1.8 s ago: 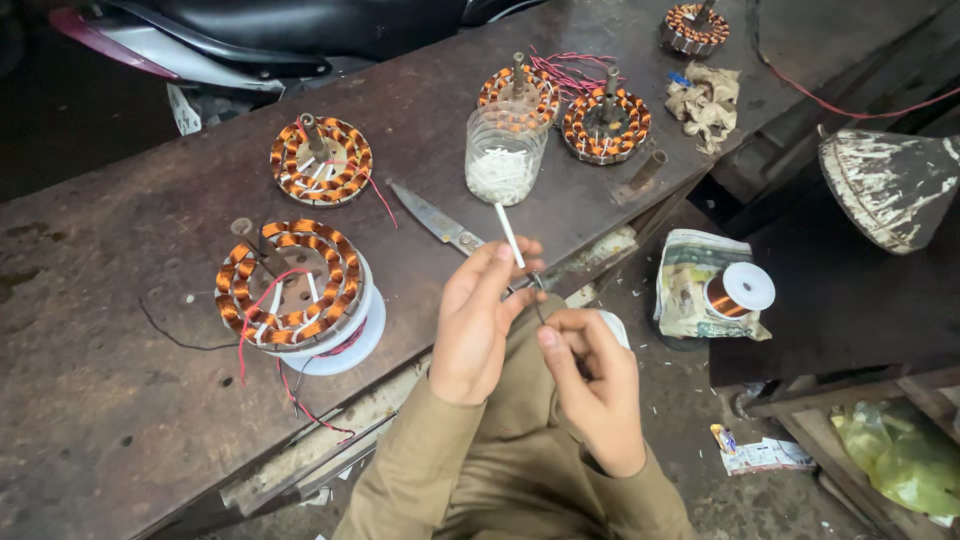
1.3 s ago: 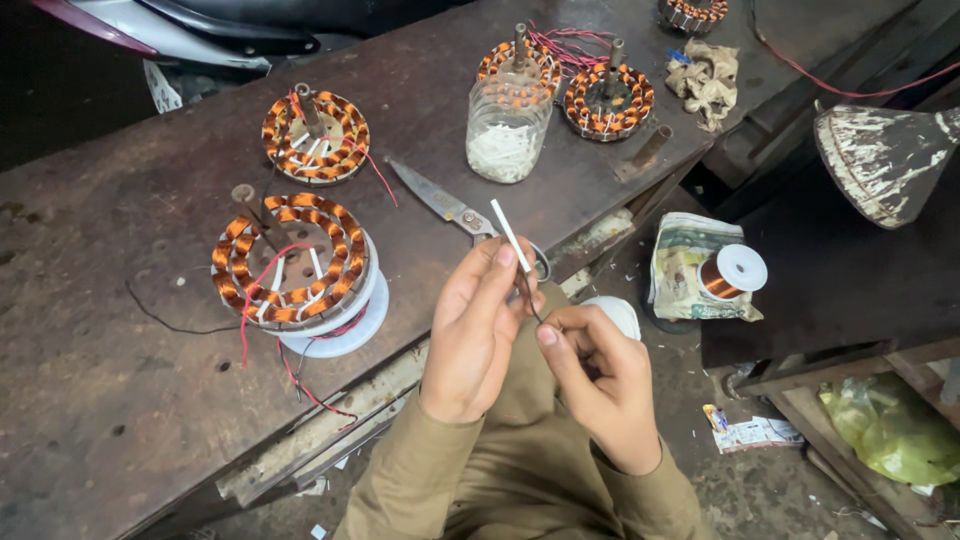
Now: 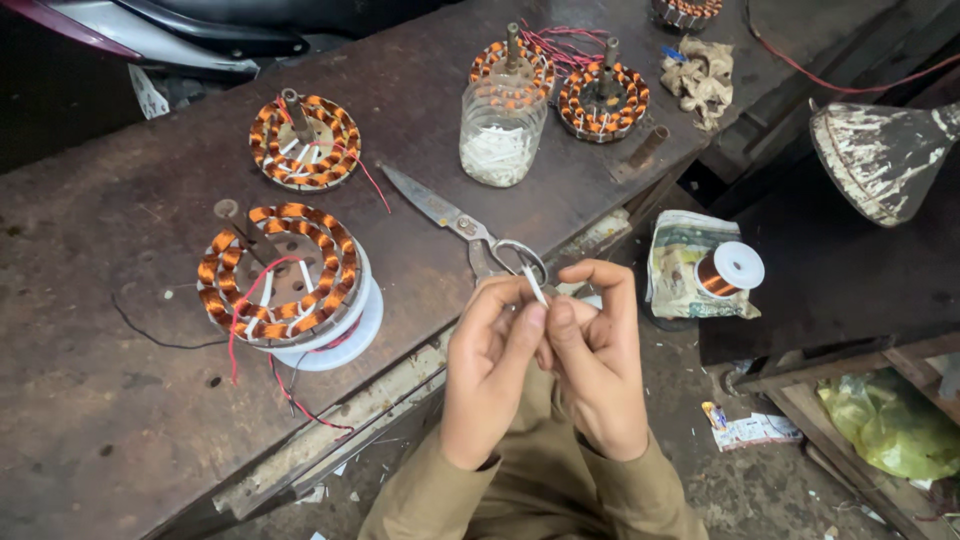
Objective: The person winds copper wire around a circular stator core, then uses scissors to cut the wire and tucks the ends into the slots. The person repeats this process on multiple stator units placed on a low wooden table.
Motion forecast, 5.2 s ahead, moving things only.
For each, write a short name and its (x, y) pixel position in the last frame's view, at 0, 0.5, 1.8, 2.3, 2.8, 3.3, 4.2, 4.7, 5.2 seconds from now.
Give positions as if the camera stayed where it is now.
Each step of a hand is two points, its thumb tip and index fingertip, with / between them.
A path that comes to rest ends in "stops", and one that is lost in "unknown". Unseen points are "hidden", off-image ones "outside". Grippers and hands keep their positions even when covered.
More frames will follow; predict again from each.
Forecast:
copper-wound stator: (279, 273) (279, 273) (279, 273) (298, 241) (304, 247) (304, 247) (304, 247) (304, 249) (297, 245)
white insulating sleeve: (534, 287) hidden (393, 337) (387, 313) (395, 313) (404, 313) hidden hidden hidden
short black lead wire: (547, 310) hidden (382, 356) (357, 310) (394, 300) (368, 318) hidden hidden hidden
left hand: (543, 314)/(548, 294) (555, 413)/(554, 382) (345, 360)/(347, 335) (293, 320)/(287, 280) (186, 327)/(209, 293) (58, 466)/(67, 457) (314, 375)/(298, 344) (317, 373)/(311, 339) (305, 338)/(286, 332)
right hand: (567, 327)/(573, 298) (718, 514)/outside (425, 371)/(412, 363) (358, 318)/(361, 306) (406, 310)/(402, 298) (384, 322)/(379, 310) (327, 329)/(319, 307) (328, 328)/(319, 304) (315, 319)/(299, 301)

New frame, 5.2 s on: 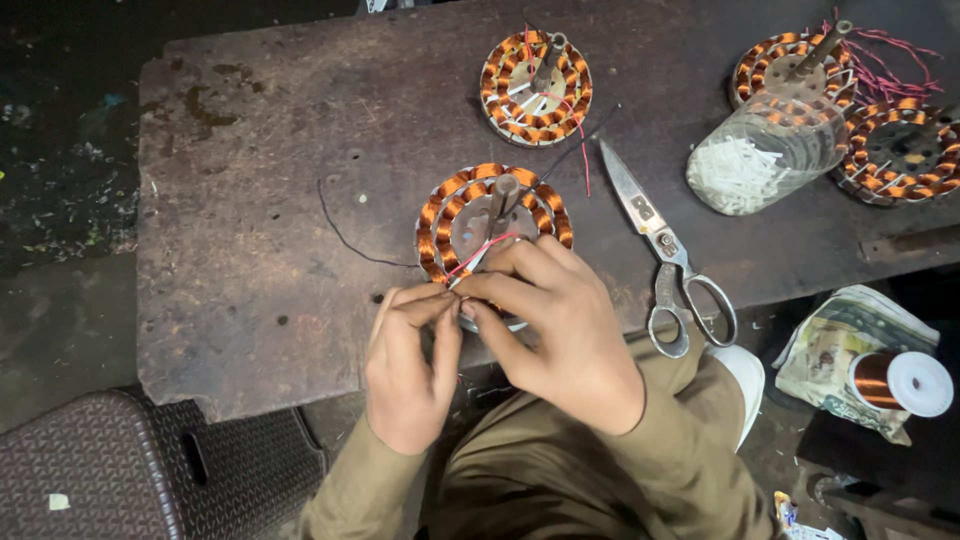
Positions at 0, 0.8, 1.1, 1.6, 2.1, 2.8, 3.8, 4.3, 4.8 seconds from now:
left hand: (451, 311)/(438, 303) (444, 313)/(434, 296) (465, 337)/(454, 322) (462, 343)/(459, 325) (453, 323)/(444, 310) (471, 340)/(458, 326) (467, 344)/(456, 330) (468, 338)/(460, 322) (442, 312)/(434, 302)

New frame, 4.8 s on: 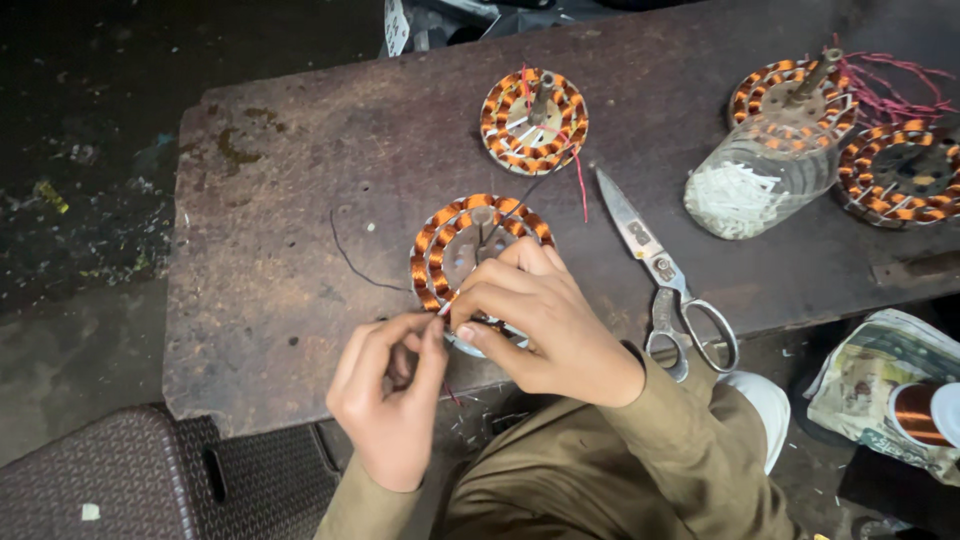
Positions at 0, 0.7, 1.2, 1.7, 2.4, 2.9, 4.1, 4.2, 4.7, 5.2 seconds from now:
large metal scissors: (662, 268) (662, 268) (662, 268) (662, 268) (662, 268) (666, 272) (522, 421) (518, 415) (503, 410) (655, 283)
left hand: (434, 334)/(425, 324) (465, 355)/(457, 346) (462, 355)/(451, 343) (446, 336)/(439, 329) (445, 342)/(436, 342) (419, 348)/(419, 322) (422, 351)/(424, 340) (420, 349)/(417, 339) (390, 344)/(399, 339) (431, 323)/(423, 315)
right hand: (464, 337)/(464, 322) (473, 338)/(470, 327) (470, 337)/(467, 326) (472, 340)/(469, 326) (465, 336)/(465, 324) (673, 359)/(697, 319) (545, 519)/(559, 479) (537, 506)/(555, 464) (523, 494)/(565, 462) (643, 337)/(688, 335)

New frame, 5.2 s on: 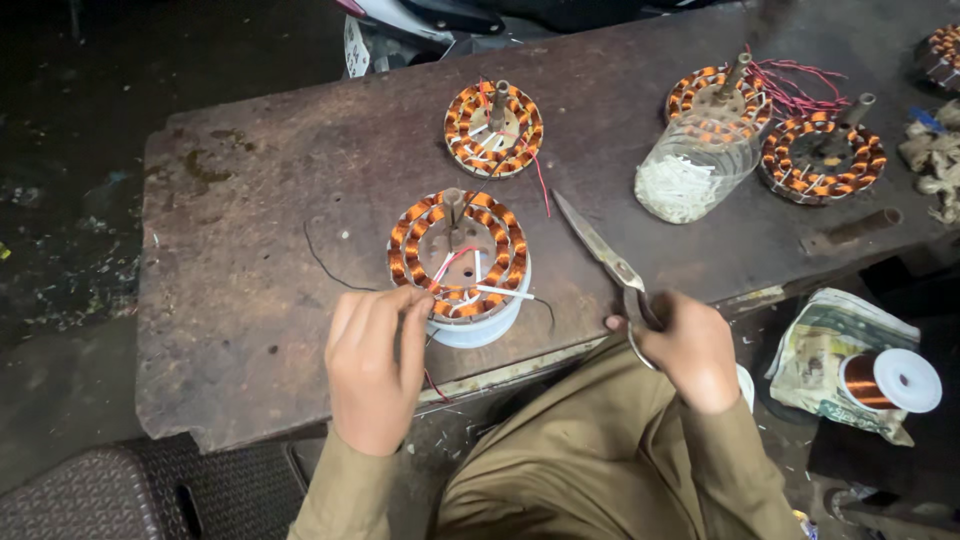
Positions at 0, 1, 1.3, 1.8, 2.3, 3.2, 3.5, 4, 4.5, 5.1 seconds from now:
large metal scissors: (622, 273) (603, 244) stops
white insulating sleeve: (504, 291) (495, 250) (512, 282) (509, 276) (477, 295) (471, 290) (474, 286) (477, 295) (449, 299) (418, 304)
short black lead wire: (546, 306) (621, 265) (645, 252) (651, 260) hidden hidden hidden hidden hidden hidden
left hand: (426, 302)/(418, 294) (438, 301)/(442, 286) (444, 300)/(447, 270) (446, 303)/(449, 285) (453, 302)/(449, 286) (440, 303)/(450, 280) (444, 302)/(448, 281) (443, 305)/(451, 283) (481, 395)/(478, 334) (414, 394)/(417, 356)
right hand: (616, 323)/(655, 318) (512, 255)/(508, 241) (526, 295)/(523, 276) (522, 287)/(516, 269) (493, 306)/(484, 290) (491, 295)/(493, 281) (487, 294)/(489, 281) (483, 317)/(476, 288) (576, 373)/(545, 313) (554, 343)/(547, 289)

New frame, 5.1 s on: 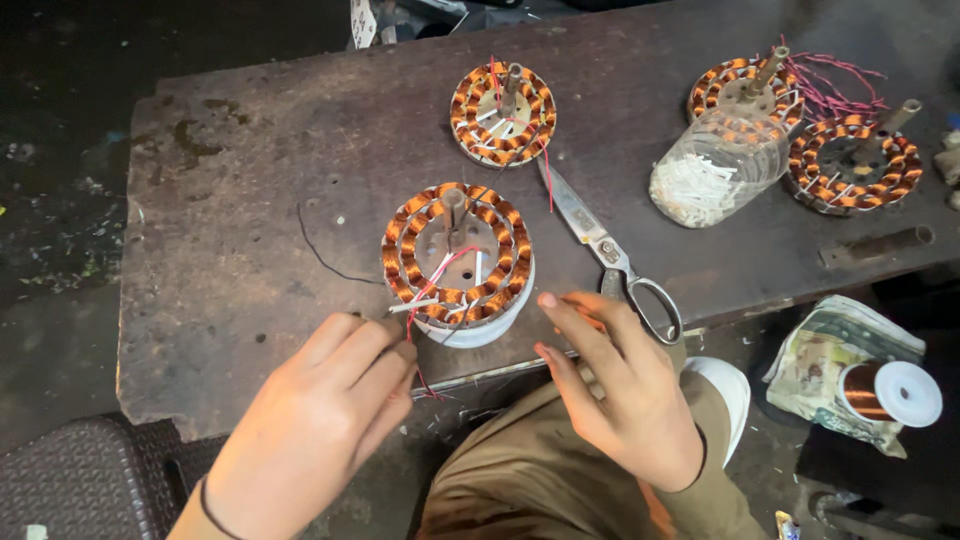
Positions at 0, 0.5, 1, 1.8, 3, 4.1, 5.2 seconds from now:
copper-wound stator: (456, 255) (456, 255) (456, 255) (459, 251) (462, 253) (466, 259) (477, 253)
white insulating sleeve: (413, 305) (411, 312) (418, 315) (407, 301) (468, 306) hidden hidden
short black lead wire: hidden (377, 320) hidden hidden (484, 264) hidden hidden
left hand: (404, 403)/(409, 363) (393, 418)/(400, 368) (431, 397)/(421, 369) (442, 337)/(432, 319) (454, 325)/(461, 293) (458, 313)/(435, 327) (464, 312)/(459, 304)
right hand: (553, 355)/(550, 300) (558, 354)/(557, 296) (550, 363)/(545, 313) (526, 307)/(500, 283) (514, 248)/(514, 228) (578, 214)/(577, 195) (580, 204)/(575, 182)

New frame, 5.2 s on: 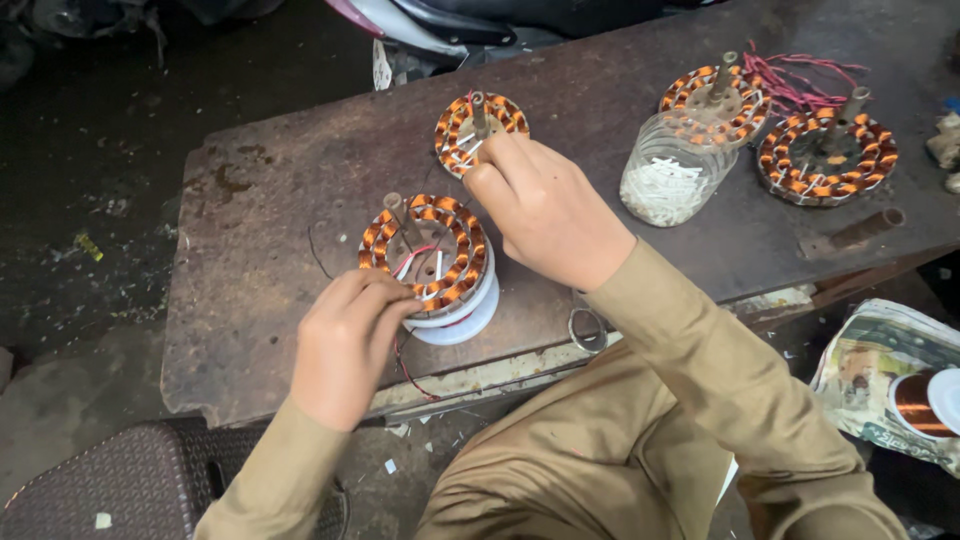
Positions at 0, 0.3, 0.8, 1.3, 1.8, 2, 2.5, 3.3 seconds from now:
copper-wound stator: (423, 255) (425, 254) (439, 239) (428, 237) (449, 244) stops
short black lead wire: hidden (453, 195) (433, 189) (484, 220) (521, 244) (519, 251) (512, 249) (507, 235)
left hand: (408, 305)/(403, 298) (409, 300)/(393, 299) (420, 263)/(410, 263) (424, 261)/(421, 247) (403, 271)/(434, 261) (406, 264)/(438, 252) (403, 265)/(417, 253) (417, 266)/(409, 251)
right hand: (496, 204)/(478, 183) (467, 178)/(461, 155) (460, 174)/(444, 151) (437, 234)/(447, 193) (442, 235)/(455, 202) (449, 239)/(456, 205) (438, 235)/(453, 197) (448, 240)/(472, 196)

